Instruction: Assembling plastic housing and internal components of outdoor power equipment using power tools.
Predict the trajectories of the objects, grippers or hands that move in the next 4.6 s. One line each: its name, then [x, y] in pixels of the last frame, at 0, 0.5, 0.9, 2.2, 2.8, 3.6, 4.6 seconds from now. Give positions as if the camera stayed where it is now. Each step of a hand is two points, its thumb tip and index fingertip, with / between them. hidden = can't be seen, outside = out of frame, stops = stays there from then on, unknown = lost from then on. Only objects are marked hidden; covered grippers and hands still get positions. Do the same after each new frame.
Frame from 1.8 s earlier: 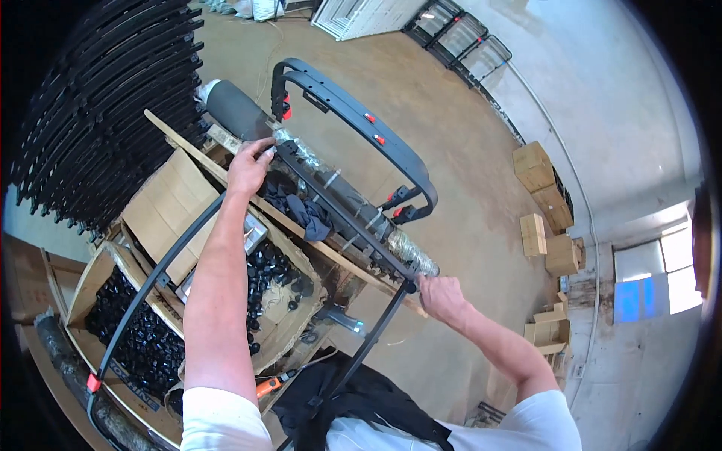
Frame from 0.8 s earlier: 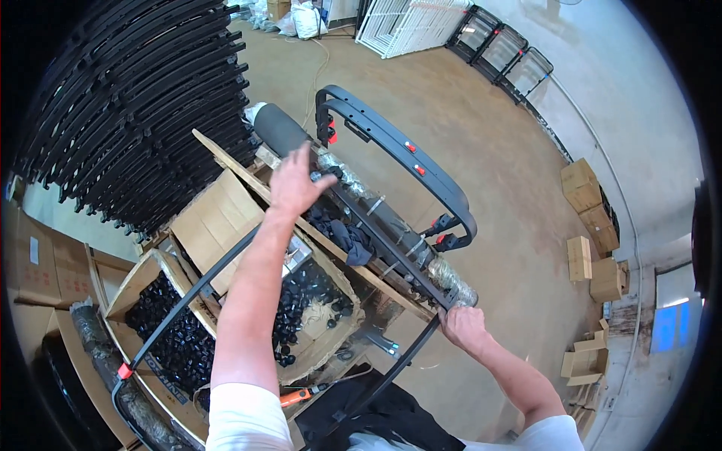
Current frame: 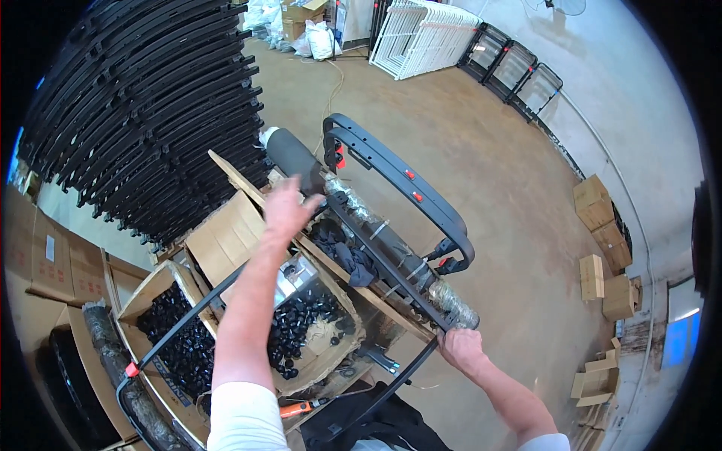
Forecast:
black metal tube frame with red clips: [276, 327] [271, 343] [278, 354] [247, 364] [236, 358] [238, 360] [246, 345]
left hand: [314, 198]/[294, 180] [329, 209]/[322, 199] [282, 315]/[279, 305] [308, 432]/[306, 431] [306, 431]/[304, 431] [304, 429]/[303, 430] outside
right hand: [438, 336]/[453, 344] [438, 338]/[456, 335] [381, 244]/[377, 237] [318, 186]/[333, 179] [324, 188]/[336, 177] [326, 187]/[340, 182] [348, 310]/[352, 295]

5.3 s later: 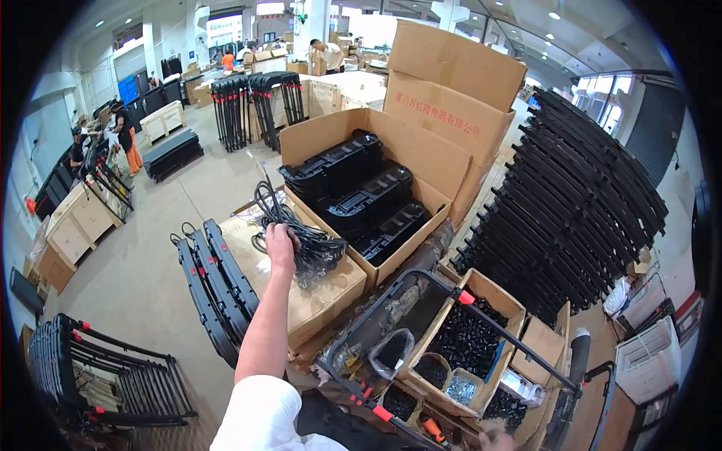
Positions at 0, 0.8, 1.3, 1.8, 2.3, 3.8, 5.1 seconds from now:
black power cord with coloured wire ends: [274, 220] [463, 368] [470, 429] outside outside [342, 426] [333, 407]
left hand: [283, 223]/[290, 228] [441, 393]/[437, 389] [464, 443]/outside outside outside/[417, 431] [341, 408]/[346, 409] [336, 389]/[335, 396]
right hand: [481, 435]/[487, 435] [493, 355]/[477, 372] [544, 371]/[536, 378] [564, 372]/[554, 378] outside [341, 432]/[342, 435] [327, 411]/[326, 414]

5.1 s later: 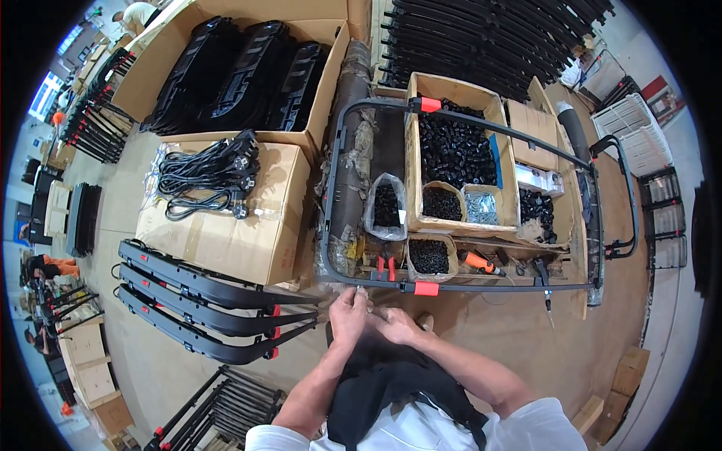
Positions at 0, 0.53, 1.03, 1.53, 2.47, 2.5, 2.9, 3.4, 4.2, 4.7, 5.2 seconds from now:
black power cord with coloured wire ends: [370, 310] [364, 310] [359, 309] [356, 307] [354, 283] [353, 283] [352, 269] [356, 273] [351, 261] [354, 261] [355, 253]
left hand: [359, 293]/[363, 299] [351, 299]/[350, 302] [362, 334]/[363, 329] [357, 328]/[362, 331] [350, 308]/[353, 311] [351, 306]/[354, 309] [356, 298]/[355, 296] [359, 311]/[355, 307] [361, 288]/[372, 288] stops
right hand: [368, 318]/[369, 319] [363, 320]/[363, 326] [357, 300]/[360, 309] [361, 269]/[383, 271] [379, 209]/[373, 214] [383, 206]/[376, 211] [346, 254]/[355, 265] [349, 247]/[358, 255] [338, 225]/[348, 230] [339, 224]/[350, 229] [390, 201]/[392, 200]

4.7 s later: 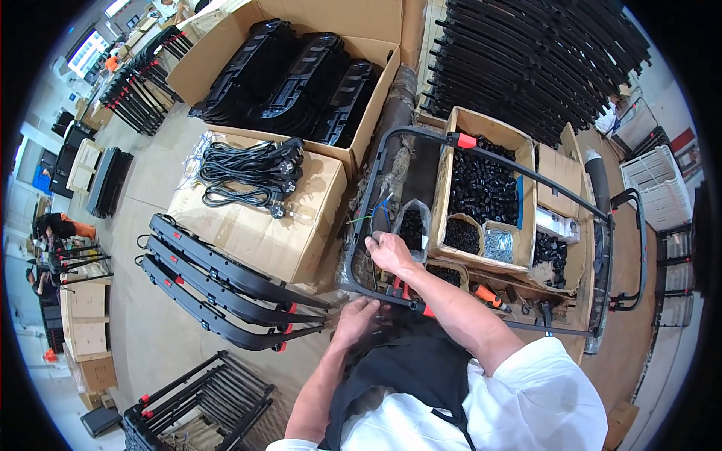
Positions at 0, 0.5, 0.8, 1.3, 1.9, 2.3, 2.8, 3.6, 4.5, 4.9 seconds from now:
small black cord clip: hidden hidden hidden [414, 204] [409, 243] [420, 298] [389, 307] [372, 308] [360, 307] [358, 307]
left hand: [377, 302]/[384, 302] [378, 305]/[383, 305] [379, 304]/[385, 303] [383, 301]/[389, 301] [379, 301]/[387, 301] [378, 299]/[383, 303] [374, 297]/[378, 303] [370, 312]/[372, 313] [361, 312]/[364, 310] [360, 314]/[363, 314]
right hand: [367, 239]/[376, 245] [417, 226]/[418, 225] [410, 238]/[412, 238] [415, 216]/[415, 212] [412, 243]/[409, 243] [423, 299]/[421, 296] [395, 307]/[391, 307] [377, 311]/[376, 302] [367, 313]/[366, 305] [365, 313]/[362, 306]

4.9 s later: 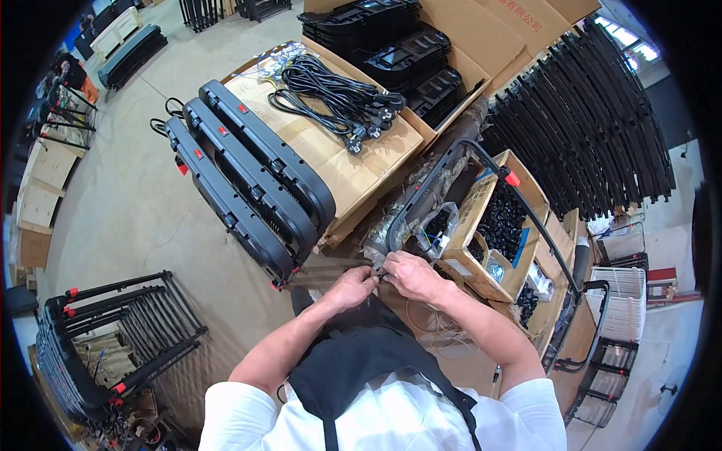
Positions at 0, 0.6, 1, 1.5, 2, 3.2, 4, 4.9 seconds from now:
black metal tube frame with red clips: [491, 248] [491, 248] [491, 248] [491, 248] [491, 248] [497, 266] stops
black power cord with coloured wire ends: [400, 250] [410, 259] [409, 262] [414, 259] [412, 259] [420, 257] [418, 251] [426, 248]
small black cord clip: [379, 272] [376, 279] [372, 286] [380, 289] [376, 286] [398, 270] [398, 271] hidden
red-handled pliers: hidden hidden [409, 280] [391, 321] [381, 312] [389, 300] [391, 294] [392, 311]
left hand: [376, 279]/[375, 282] [371, 283]/[370, 287] [371, 285]/[370, 288] [380, 287]/[382, 288] [376, 283]/[379, 283] [414, 250]/[399, 241] [419, 249]/[405, 244] [420, 249]/[405, 244]
right hand: [388, 279]/[388, 272] [382, 291]/[384, 283] [389, 277]/[401, 274] [385, 324]/[394, 316] [379, 327]/[396, 303] [373, 317]/[399, 285] [365, 303]/[396, 281] [374, 321]/[373, 324]

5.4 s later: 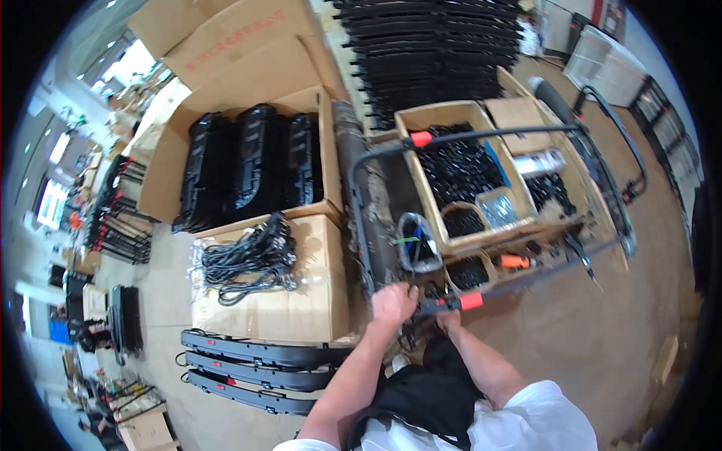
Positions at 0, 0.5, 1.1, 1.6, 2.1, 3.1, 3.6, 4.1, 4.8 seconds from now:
black power cord with coloured wire ends: [411, 282] [409, 262] [409, 262] [409, 262] [409, 262] [409, 262] [409, 262] [409, 262] hidden
black vented plastic cover: [253, 158] [249, 154] [269, 155] [380, 235] [382, 239] [376, 218] stops
orange electric screwdriver: [516, 262] [516, 262] [516, 262] [516, 262] [516, 262] [516, 262] [507, 264] [527, 261] [591, 270]
handful of small black screws: hidden hidden hidden hidden hidden hidden hidden [462, 279] [479, 259]
left hand: [416, 289]/[405, 295] [252, 186]/[233, 178] [252, 201]/[262, 208] [330, 295]/[339, 281] [379, 294]/[363, 280] [456, 291]/[468, 289] [456, 284]/[456, 283] [472, 268]/[472, 276] [480, 241]/[485, 246]
right hand: [432, 308]/[438, 305] [462, 328]/[463, 323] [435, 211]/[433, 207] [396, 243]/[397, 244] [398, 254]/[402, 255] [535, 307]/[529, 315] [486, 265]/[482, 269] [514, 260]/[510, 261] [564, 282]/[571, 257]

